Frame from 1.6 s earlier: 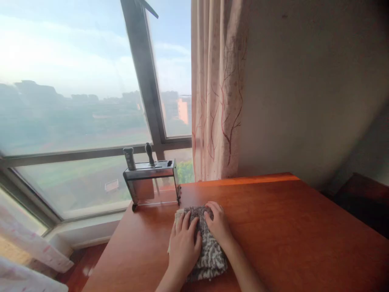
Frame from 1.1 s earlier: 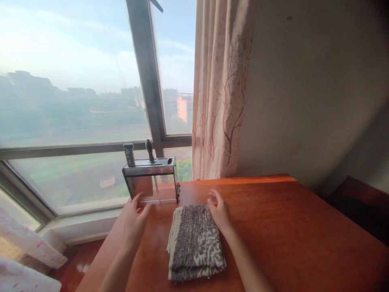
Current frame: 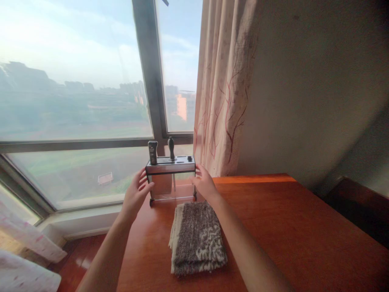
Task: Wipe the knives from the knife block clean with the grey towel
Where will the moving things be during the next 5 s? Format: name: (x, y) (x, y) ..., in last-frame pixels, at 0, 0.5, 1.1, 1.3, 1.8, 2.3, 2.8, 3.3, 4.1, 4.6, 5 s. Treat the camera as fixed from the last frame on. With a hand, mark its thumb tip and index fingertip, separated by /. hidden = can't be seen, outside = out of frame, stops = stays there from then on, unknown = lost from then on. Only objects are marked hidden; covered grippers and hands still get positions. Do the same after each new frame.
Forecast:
clear knife block with steel top: (172, 179) (197, 178) (202, 175) stops
grey fluffy towel: (197, 238) (197, 238) (197, 238) (199, 237) (201, 237) (204, 235) (204, 234) (205, 222) (202, 229) stops
cleaver with black handle: (159, 174) (185, 173) (185, 172) (185, 172) (185, 172) (185, 172) (185, 172) (185, 172) (186, 172) (189, 165) (188, 144)
left hand: (154, 181)/(146, 168) (179, 185)/(175, 167) (176, 201)/(174, 198) (182, 212)/(182, 207) (183, 214)/(184, 209) (185, 213)/(185, 207) (184, 213)/(184, 206) (172, 183)/(172, 179) (190, 148)/(188, 149) (193, 141)/(191, 143) (191, 114)/(188, 117)
right hand: (192, 177)/(192, 164) (217, 177)/(218, 164) (217, 203)/(217, 196) (214, 208)/(212, 202) (216, 207)/(216, 198) (214, 206)/(209, 206) (211, 222)/(206, 203) (215, 209)/(209, 209) (213, 210)/(203, 215) (208, 219)/(202, 217) (208, 219)/(202, 218)

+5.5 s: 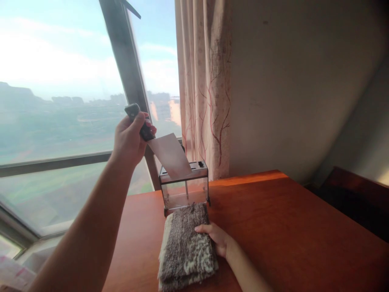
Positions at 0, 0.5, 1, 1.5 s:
grey fluffy towel: (187, 246) (189, 240) (198, 230) (207, 230)
cleaver with black handle: (164, 151) (163, 171) (178, 204) (191, 209)
left hand: (145, 113)/(148, 117) (130, 145)/(134, 148) (144, 196)/(143, 197) (158, 211)/(158, 213)
right hand: (197, 231)/(191, 230) (200, 220)/(193, 226) (213, 213)/(201, 211) (217, 210)/(204, 206)

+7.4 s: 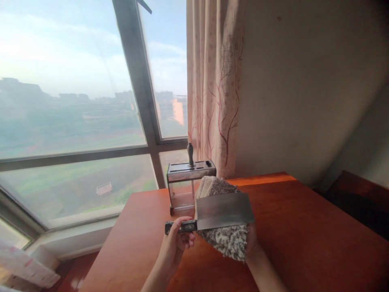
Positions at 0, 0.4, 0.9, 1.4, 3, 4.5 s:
grey fluffy towel: (222, 227) (218, 229) (239, 212) (250, 204) (244, 206) (220, 211)
cleaver with black handle: (216, 213) (217, 212) (212, 207) (208, 208) (208, 207) (200, 200)
left hand: (182, 219)/(190, 221) (182, 219)/(191, 220) (178, 216)/(187, 220) (176, 216)/(181, 217) (182, 219)/(187, 215) (184, 219)/(188, 212)
right hand: (237, 209)/(227, 206) (233, 209)/(221, 207) (255, 200)/(243, 193) (263, 201)/(252, 192) (243, 212)/(245, 202) (211, 232)/(214, 206)

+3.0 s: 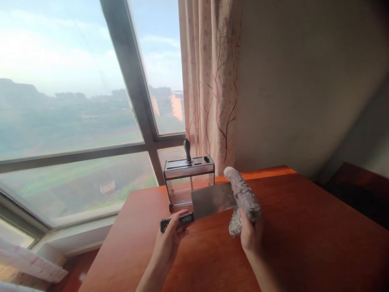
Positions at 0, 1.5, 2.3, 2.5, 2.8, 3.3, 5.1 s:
grey fluffy towel: (243, 201) (219, 207) (236, 198) (231, 201) (207, 217) (241, 197) hidden
cleaver with black handle: (207, 203) (198, 197) (205, 201) (203, 200) (224, 189) (209, 204) (210, 202)
right hand: (242, 207)/(244, 197) (210, 228)/(212, 202) (226, 212)/(232, 192) (223, 218)/(227, 196) (200, 248)/(195, 215) (229, 210)/(234, 191) unknown

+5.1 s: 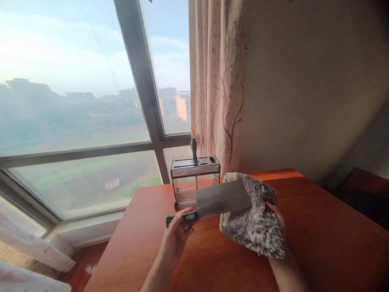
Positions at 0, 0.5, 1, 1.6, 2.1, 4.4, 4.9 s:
cleaver with black handle: (215, 201) (218, 204) (216, 203) (206, 196) (207, 201) (230, 214) (222, 208)
left hand: (184, 214)/(190, 210) (183, 214)/(190, 211) (182, 213)/(188, 210) (177, 210)/(181, 206) (177, 214)/(183, 211) (191, 219)/(195, 220) (186, 215)/(191, 217)

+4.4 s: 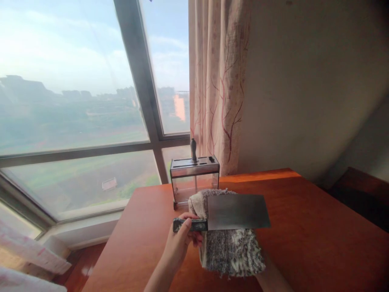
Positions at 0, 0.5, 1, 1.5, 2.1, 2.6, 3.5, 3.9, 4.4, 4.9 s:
grey fluffy towel: hidden hidden (246, 219) (245, 204) (222, 212) (249, 201) (240, 219) (240, 220) (234, 219) hidden
cleaver with black handle: (229, 213) (222, 207) (219, 205) (212, 207) (184, 225) (219, 209) (206, 200) (206, 205) (198, 200) (213, 214)
left hand: (191, 219)/(194, 220) (186, 214)/(191, 216) (184, 211)/(189, 212) (183, 210)/(187, 212) (197, 219)/(199, 216) (197, 221)/(199, 216) (182, 211)/(188, 209) (182, 211)/(189, 211) (176, 208)/(182, 207) (187, 214)/(194, 216)

